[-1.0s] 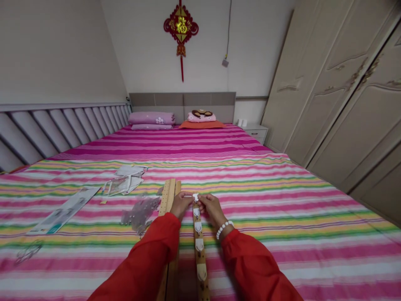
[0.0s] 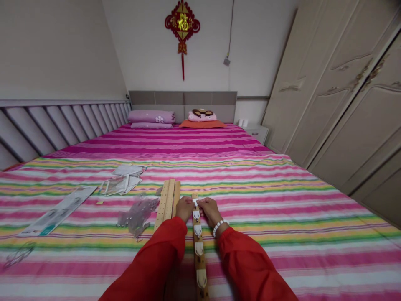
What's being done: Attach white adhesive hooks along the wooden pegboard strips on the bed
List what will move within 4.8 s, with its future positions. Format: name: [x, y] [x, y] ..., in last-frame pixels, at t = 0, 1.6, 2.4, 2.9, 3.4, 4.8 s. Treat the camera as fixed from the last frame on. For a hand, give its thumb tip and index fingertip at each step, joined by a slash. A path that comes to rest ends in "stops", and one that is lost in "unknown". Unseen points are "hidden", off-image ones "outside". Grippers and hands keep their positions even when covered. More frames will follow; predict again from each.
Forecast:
wooden strip with white hooks: [199, 245] [199, 245] [199, 245] hidden hidden [278, 247]
white adhesive hook: [195, 202] [195, 203] [195, 203] [195, 203] hidden [255, 196]
right hand: [196, 200]/[201, 204] [201, 203]/[203, 211] outside unknown

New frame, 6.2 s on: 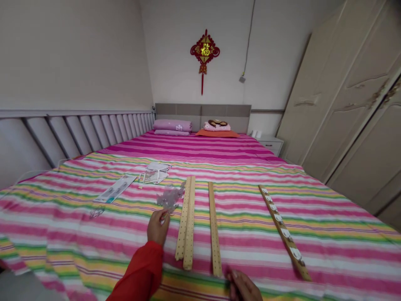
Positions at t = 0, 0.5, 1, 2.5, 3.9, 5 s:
clear adhesive hook: hidden [168, 211] [174, 213] [219, 257] [217, 260] [217, 264]
left hand: [169, 214]/[168, 212] [168, 212]/[166, 212] [170, 217]/[170, 210] [211, 261]/[210, 266] [217, 258]/[217, 272] [218, 260]/[217, 273]

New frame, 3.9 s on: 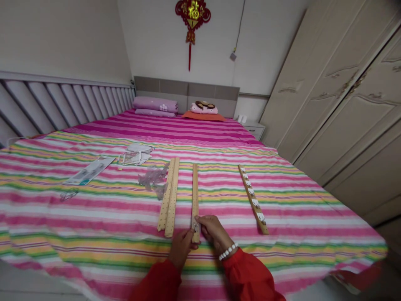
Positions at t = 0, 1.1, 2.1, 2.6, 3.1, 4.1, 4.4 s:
clear adhesive hook: hidden hidden [163, 192] [171, 192] [176, 196] [195, 208] [197, 210]
left hand: [196, 227]/[196, 237] [197, 228]/[195, 238] [159, 197]/[155, 198] [163, 201]/[161, 201] [161, 202]/[159, 202] [193, 208]/[191, 209] [195, 209]/[193, 211]
right hand: [196, 215]/[202, 227] [196, 216]/[204, 226] [204, 215]/[208, 227] [182, 202]/[183, 206] [180, 195]/[180, 200] [199, 202]/[201, 207] [201, 204]/[201, 207]

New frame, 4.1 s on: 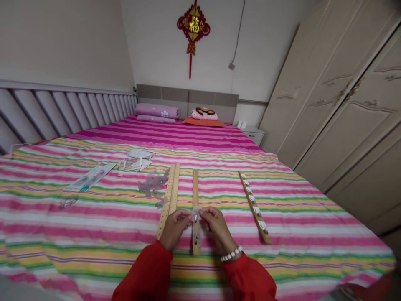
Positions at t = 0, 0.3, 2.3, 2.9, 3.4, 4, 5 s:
clear adhesive hook: [161, 203] [161, 203] [161, 203] [161, 203] [161, 203] [164, 202] [177, 207]
left hand: [194, 216]/[191, 217] [196, 217]/[194, 219] [194, 222]/[190, 217] [192, 223]/[190, 216] [192, 222]/[190, 216] [169, 210]/[167, 209] [173, 211]/[172, 205]

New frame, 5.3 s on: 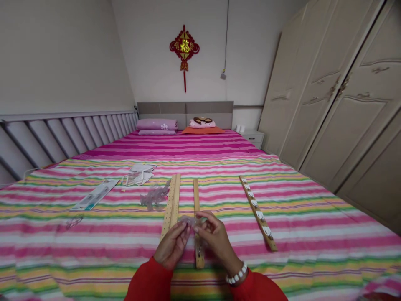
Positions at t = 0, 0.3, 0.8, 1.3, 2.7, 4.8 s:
clear adhesive hook: [190, 222] [196, 226] [197, 225] [200, 224] [198, 210] [198, 213]
left hand: [185, 225]/[182, 220] [194, 227]/[193, 226] [199, 224]/[196, 226] [205, 228]/[202, 229] [195, 213]/[194, 215] [198, 218]/[193, 215]
right hand: [196, 227]/[197, 214] [202, 219]/[201, 219] [201, 224]/[201, 221] [202, 221]/[201, 226] [201, 210]/[201, 210] [196, 206]/[205, 208]

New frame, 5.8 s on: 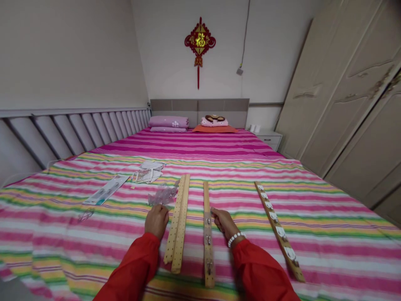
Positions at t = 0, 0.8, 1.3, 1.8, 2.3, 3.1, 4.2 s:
clear adhesive hook: [162, 204] [198, 204] [215, 208] [216, 210] [209, 204] [208, 205] [207, 207]
left hand: [165, 213]/[168, 214] [195, 201]/[194, 201] [211, 203]/[210, 204] [212, 200]/[211, 200] [212, 202]/[207, 201] [206, 204]/[204, 203] [206, 211]/[202, 204]
right hand: [212, 206]/[215, 216] [215, 202]/[212, 211] [221, 202]/[216, 210] [218, 209]/[218, 210] [211, 203]/[213, 206] [209, 205]/[213, 207] [203, 200]/[211, 205]

